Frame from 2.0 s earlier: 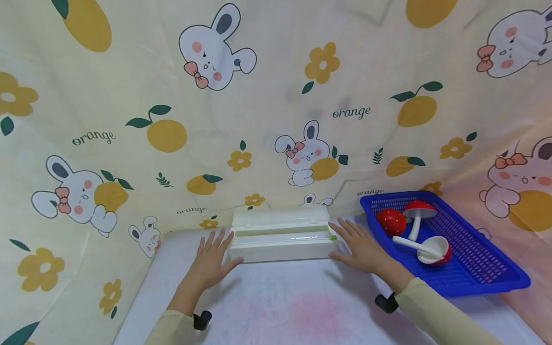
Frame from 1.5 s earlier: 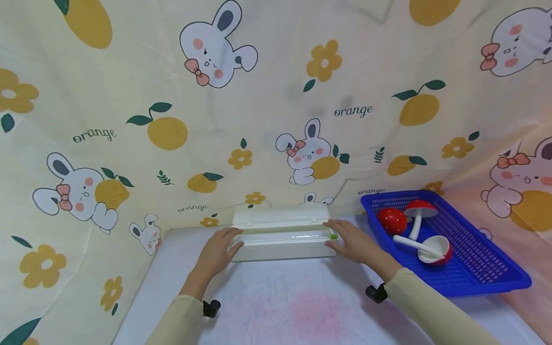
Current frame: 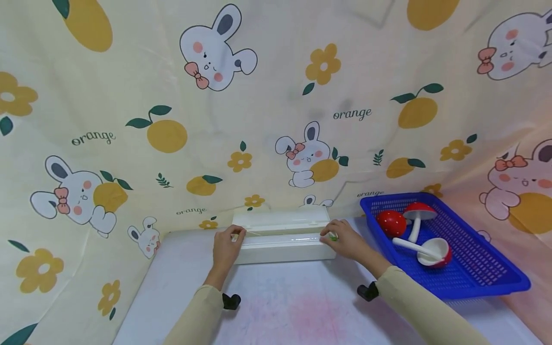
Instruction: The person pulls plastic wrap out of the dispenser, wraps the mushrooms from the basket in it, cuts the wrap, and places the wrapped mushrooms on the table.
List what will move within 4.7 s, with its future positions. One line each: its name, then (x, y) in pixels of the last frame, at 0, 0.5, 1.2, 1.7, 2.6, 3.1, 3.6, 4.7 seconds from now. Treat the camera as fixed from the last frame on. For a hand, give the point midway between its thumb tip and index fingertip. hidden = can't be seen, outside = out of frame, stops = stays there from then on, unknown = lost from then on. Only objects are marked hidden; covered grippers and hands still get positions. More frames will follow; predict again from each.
sheet of clear plastic wrap: (283, 239) (283, 237) (284, 236) (284, 232) (283, 224) (283, 218) (282, 213) (282, 210)
left hand: (249, 231) (250, 231) (251, 234) (249, 230) (246, 214) (244, 204) (242, 194) (235, 189)
right hand: (325, 239) (327, 236) (327, 229) (328, 223) (333, 208) (334, 197) (336, 186) (341, 180)

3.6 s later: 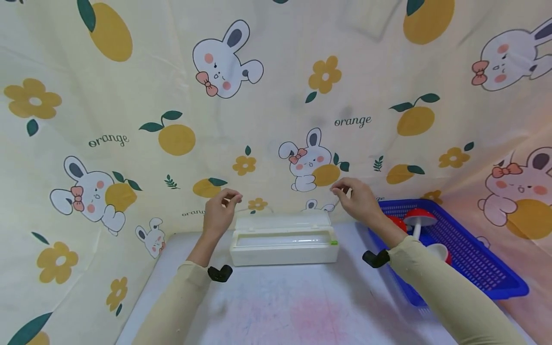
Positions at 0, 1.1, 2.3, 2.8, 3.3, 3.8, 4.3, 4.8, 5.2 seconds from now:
sheet of clear plastic wrap: (285, 215) (285, 212) (285, 244) (287, 268) (287, 288) (288, 296) (288, 298) stops
left hand: (246, 196) (240, 190) (232, 244) (235, 277) (242, 314) (247, 333) (249, 337) (251, 330) (246, 315)
right hand: (337, 190) (342, 183) (351, 250) (352, 290) (351, 324) (351, 340) outside outside outside

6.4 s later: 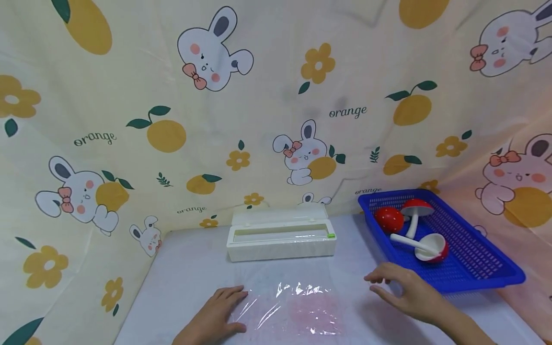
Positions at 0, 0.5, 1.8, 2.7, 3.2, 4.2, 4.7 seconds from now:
red-capped toy mushroom with white stem: (425, 247) (425, 247) (424, 246) (410, 227) (372, 233) (302, 284) (289, 293)
right hand: (373, 285) (418, 244) (438, 247) (424, 231) (386, 236) (315, 280) (301, 290)

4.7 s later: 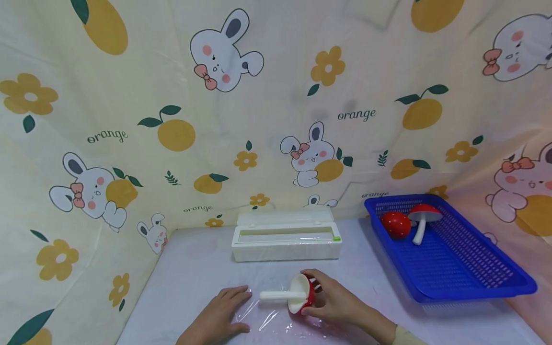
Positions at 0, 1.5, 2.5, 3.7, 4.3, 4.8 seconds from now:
sheet of clear plastic wrap: (290, 298) (290, 298) (291, 298) (294, 297) (292, 293) (289, 286)
left hand: (257, 311) (252, 304) (272, 295) (275, 292) stops
right hand: (306, 292) (303, 290) (303, 289) (340, 334) (327, 295) (323, 273)

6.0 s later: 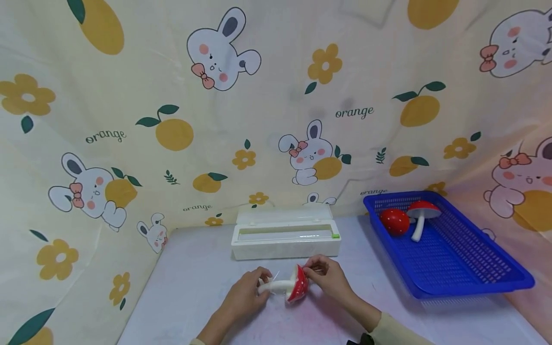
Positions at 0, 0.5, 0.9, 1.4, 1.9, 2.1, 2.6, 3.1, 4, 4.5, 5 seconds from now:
red-capped toy mushroom with white stem: (291, 285) (290, 275) (288, 266) (290, 261) (292, 257) (292, 257) (292, 250) (291, 236) (291, 210) (292, 203) (293, 199)
sheet of clear plastic wrap: (285, 279) (284, 271) (284, 263) (284, 258) (284, 253) (284, 253) (283, 247) (283, 237) (282, 220) (282, 217) (282, 215)
left hand: (275, 285) (273, 275) (272, 268) (273, 263) (276, 259) (277, 257) (273, 253) (272, 238) (269, 215) (269, 209) (268, 206)
right hand: (309, 267) (310, 265) (308, 269) (306, 262) (304, 258) (303, 258) (304, 252) (304, 238) (303, 211) (305, 204) (306, 201)

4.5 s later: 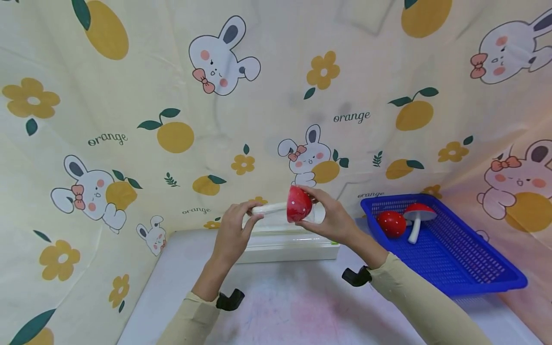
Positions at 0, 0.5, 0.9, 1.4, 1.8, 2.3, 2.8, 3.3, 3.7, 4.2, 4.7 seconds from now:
red-capped toy mushroom with white stem: (291, 205) (292, 201) (292, 205) (294, 237) (294, 265) (298, 284) (297, 282) (297, 280) (296, 276) (295, 270) (294, 261)
sheet of clear plastic wrap: (281, 218) (282, 216) (282, 219) (282, 238) (283, 256) (288, 269) (285, 270) (286, 269) (285, 266) (284, 264) (284, 256)
left hand: (268, 211) (267, 207) (267, 211) (269, 238) (271, 264) (278, 289) (279, 282) (280, 277) (280, 272) (279, 269) (279, 262)
right hand: (303, 206) (305, 202) (306, 207) (306, 239) (305, 265) (309, 286) (309, 284) (309, 276) (307, 275) (308, 269) (307, 260)

